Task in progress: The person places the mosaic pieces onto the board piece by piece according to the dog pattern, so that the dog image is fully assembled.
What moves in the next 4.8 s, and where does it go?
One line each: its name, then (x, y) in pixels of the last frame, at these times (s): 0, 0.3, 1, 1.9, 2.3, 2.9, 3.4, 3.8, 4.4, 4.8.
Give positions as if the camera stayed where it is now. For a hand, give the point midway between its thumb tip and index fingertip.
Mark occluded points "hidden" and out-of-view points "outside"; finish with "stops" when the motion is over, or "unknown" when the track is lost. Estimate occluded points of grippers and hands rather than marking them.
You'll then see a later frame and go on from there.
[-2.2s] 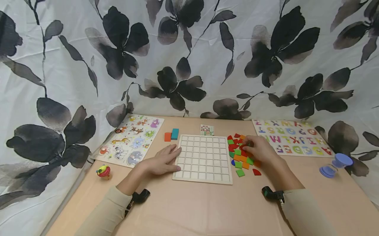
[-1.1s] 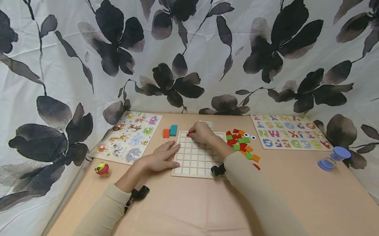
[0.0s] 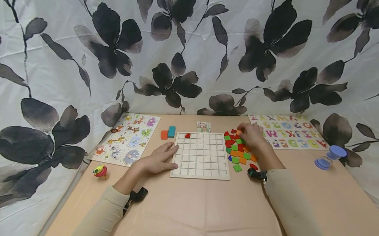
orange square tile: (239, 132) (236, 124) (194, 132) (194, 136) stops
red quarter-circle tile: (233, 131) (233, 131) (233, 131) (234, 132) (234, 132) (233, 129) (205, 126) (200, 135) stops
right hand: (238, 132) (234, 122) (192, 132) (206, 126) (232, 127) (231, 127) (204, 126) (198, 134) (205, 132) (242, 150)

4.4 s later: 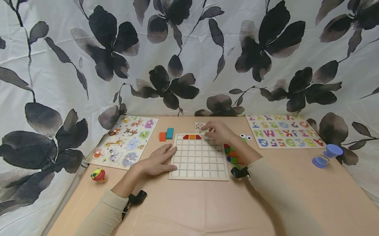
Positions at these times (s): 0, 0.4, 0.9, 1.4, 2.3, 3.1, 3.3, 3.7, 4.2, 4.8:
red quarter-circle tile: hidden (252, 167) (251, 167) (207, 134) (180, 142) stops
white eye tile: (242, 136) (242, 136) (242, 136) (242, 136) (242, 136) (242, 135) (243, 135) (243, 134) (226, 124) (189, 138)
right hand: (203, 133) (240, 150) (250, 168) (205, 135) (178, 141) (212, 129) (229, 128) (240, 135) (224, 124) (186, 137)

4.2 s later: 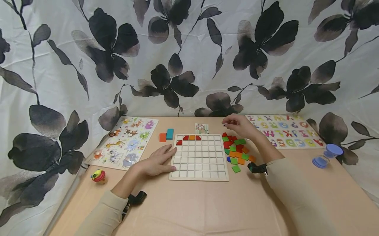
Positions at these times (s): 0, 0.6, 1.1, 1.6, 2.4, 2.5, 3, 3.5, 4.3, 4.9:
white eye tile: (225, 125) (188, 139) (185, 142) stops
red triangle tile: hidden hidden hidden hidden (231, 139) (231, 139) (231, 139) (230, 140) (229, 142) (192, 142)
right hand: (223, 125) (186, 138) (182, 141) (182, 142) (221, 136) (232, 138) (229, 143) (229, 145) (229, 146) (192, 141)

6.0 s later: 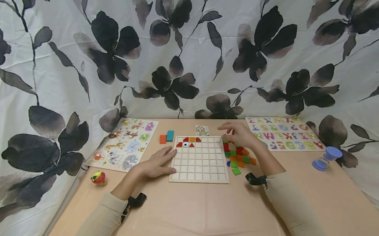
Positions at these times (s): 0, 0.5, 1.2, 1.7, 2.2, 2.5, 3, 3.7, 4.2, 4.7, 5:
white eye tile: hidden hidden (242, 134) (201, 141) (199, 144) stops
red quarter-circle tile: (230, 140) (230, 140) (230, 140) hidden hidden hidden hidden (232, 140) (229, 137) (205, 140) (204, 144)
right hand: (219, 134) (246, 136) (239, 135) (200, 140) (197, 144) (197, 145) (220, 130) (233, 140) (228, 134) (205, 140) (203, 145)

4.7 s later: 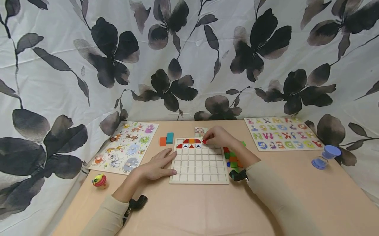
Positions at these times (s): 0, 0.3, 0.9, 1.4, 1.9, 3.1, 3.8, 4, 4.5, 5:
green square tile: (242, 144) (242, 144) (242, 144) (242, 144) (242, 144) (178, 151) stops
right hand: (204, 141) (202, 146) (206, 144) (237, 137) (243, 142) (177, 153) (192, 145) (213, 138) (228, 139) (229, 140)

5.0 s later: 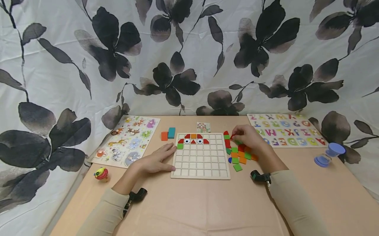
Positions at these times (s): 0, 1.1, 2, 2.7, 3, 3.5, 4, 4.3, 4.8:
red quarter-circle tile: (233, 138) (187, 146) stops
red rounded tile: (242, 147) (242, 147) (242, 147) (242, 147) (241, 146) (239, 145) (209, 137) (197, 142) (195, 144)
right hand: (231, 136) (185, 149) (201, 140) (240, 142) (241, 146) (238, 147) (208, 137) (195, 141) (192, 144)

